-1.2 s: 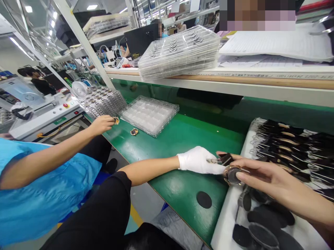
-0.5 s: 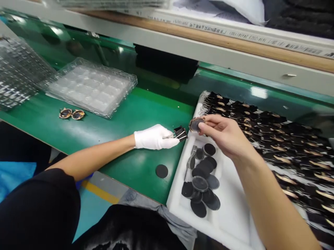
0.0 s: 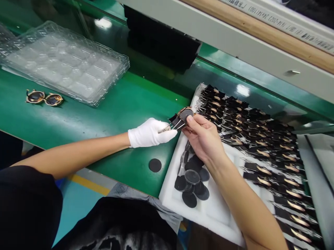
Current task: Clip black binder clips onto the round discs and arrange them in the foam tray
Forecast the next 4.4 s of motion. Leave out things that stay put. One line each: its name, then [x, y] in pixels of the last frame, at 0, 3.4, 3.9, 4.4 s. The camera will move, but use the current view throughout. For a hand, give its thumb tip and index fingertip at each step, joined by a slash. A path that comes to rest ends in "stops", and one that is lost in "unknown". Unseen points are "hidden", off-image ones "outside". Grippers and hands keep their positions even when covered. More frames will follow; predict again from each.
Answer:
right hand: [187, 116]/[188, 121] outside outside outside

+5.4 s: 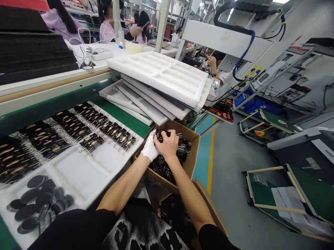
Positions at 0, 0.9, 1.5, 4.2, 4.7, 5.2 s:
handful of black binder clips: [161, 136] outside outside hidden hidden hidden
left hand: [155, 131]/[159, 131] outside outside unknown
right hand: [156, 135]/[160, 134] outside outside [178, 140]/[181, 139] [177, 143]/[180, 143] [169, 138]/[173, 136]

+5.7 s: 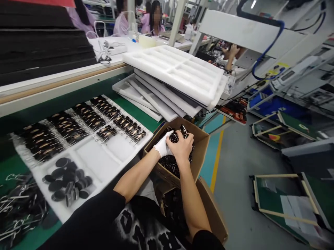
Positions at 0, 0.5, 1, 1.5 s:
handful of black binder clips: [176, 137] [105, 136] outside outside
left hand: [174, 131]/[180, 136] [88, 127]/[97, 126] outside outside
right hand: [169, 137]/[176, 131] [75, 153]/[89, 128] outside outside

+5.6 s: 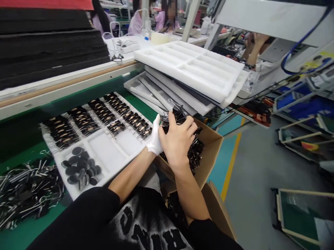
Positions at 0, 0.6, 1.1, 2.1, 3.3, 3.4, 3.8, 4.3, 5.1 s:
handful of black binder clips: [174, 120] outside outside hidden hidden hidden hidden hidden hidden
right hand: [163, 125]/[168, 113] outside outside [14, 213]/outside [35, 150]/[28, 152] [69, 147]/[64, 151] [75, 160]/[76, 157] [81, 160]/[81, 161] [85, 167]/[83, 164]

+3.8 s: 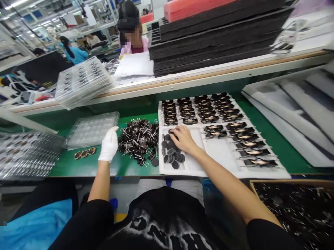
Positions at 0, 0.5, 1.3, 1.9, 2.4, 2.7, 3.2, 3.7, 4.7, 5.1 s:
round gold watch case: [92, 151] [92, 151] [94, 151] [165, 142] [163, 146] [163, 148] [166, 154] [168, 151] [155, 148] [164, 136]
round black disc: hidden hidden hidden [183, 141] [167, 149] [164, 149] [167, 156] [167, 153] [156, 150] [165, 136]
left hand: [114, 132]/[119, 128] [116, 146]/[117, 140] [96, 149]/[97, 152] [164, 139]/[162, 146] [161, 155]/[159, 156] [164, 152]/[163, 149] [143, 134]/[135, 141] [131, 131]/[126, 138] [152, 147]/[143, 152] [155, 149]/[145, 156]
right hand: [171, 134]/[169, 132] [176, 137]/[173, 138] [175, 145]/[173, 141] [183, 141]/[184, 137] [167, 145]/[167, 141] [165, 148]/[169, 143] [167, 154]/[166, 150] [169, 148]/[168, 147] [157, 150]/[155, 148] [166, 134]/[166, 133]

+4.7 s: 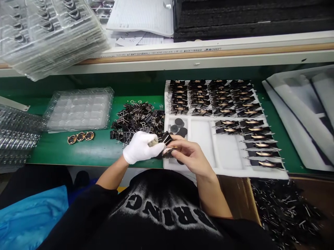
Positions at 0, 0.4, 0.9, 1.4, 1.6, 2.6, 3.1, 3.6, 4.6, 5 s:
round gold watch case: [169, 149] [180, 133] [177, 137] [184, 138] [184, 139] [169, 152] [175, 146] [174, 151] [240, 146] [229, 136]
round black disc: [170, 151] [180, 134] [177, 139] [184, 140] [184, 141] [169, 154] [175, 148] [174, 152] [240, 147] [229, 138]
black binder clip: [166, 138] [169, 140] [170, 143] [181, 145] [184, 147] [169, 159] [175, 154] [179, 153] [251, 147] [237, 138]
black binder clip: hidden hidden hidden hidden hidden [162, 145] [158, 140] [167, 149] [227, 144] [222, 137]
left hand: [160, 143]/[149, 149] [166, 147]/[153, 155] [166, 151]/[152, 156] [162, 144]/[155, 151] [148, 117]/[139, 122] [162, 150]/[151, 149] [155, 140]/[140, 148] [162, 143]/[144, 146] [181, 146]/[179, 162] [168, 150]/[168, 163]
right hand: [171, 151]/[168, 148] [183, 131]/[180, 128] [178, 136]/[176, 133] [188, 135]/[184, 135] [189, 134]/[182, 136] [167, 153]/[161, 151] [172, 148]/[169, 146] [168, 155]/[167, 151] [234, 147]/[229, 143] [236, 136]/[233, 138]

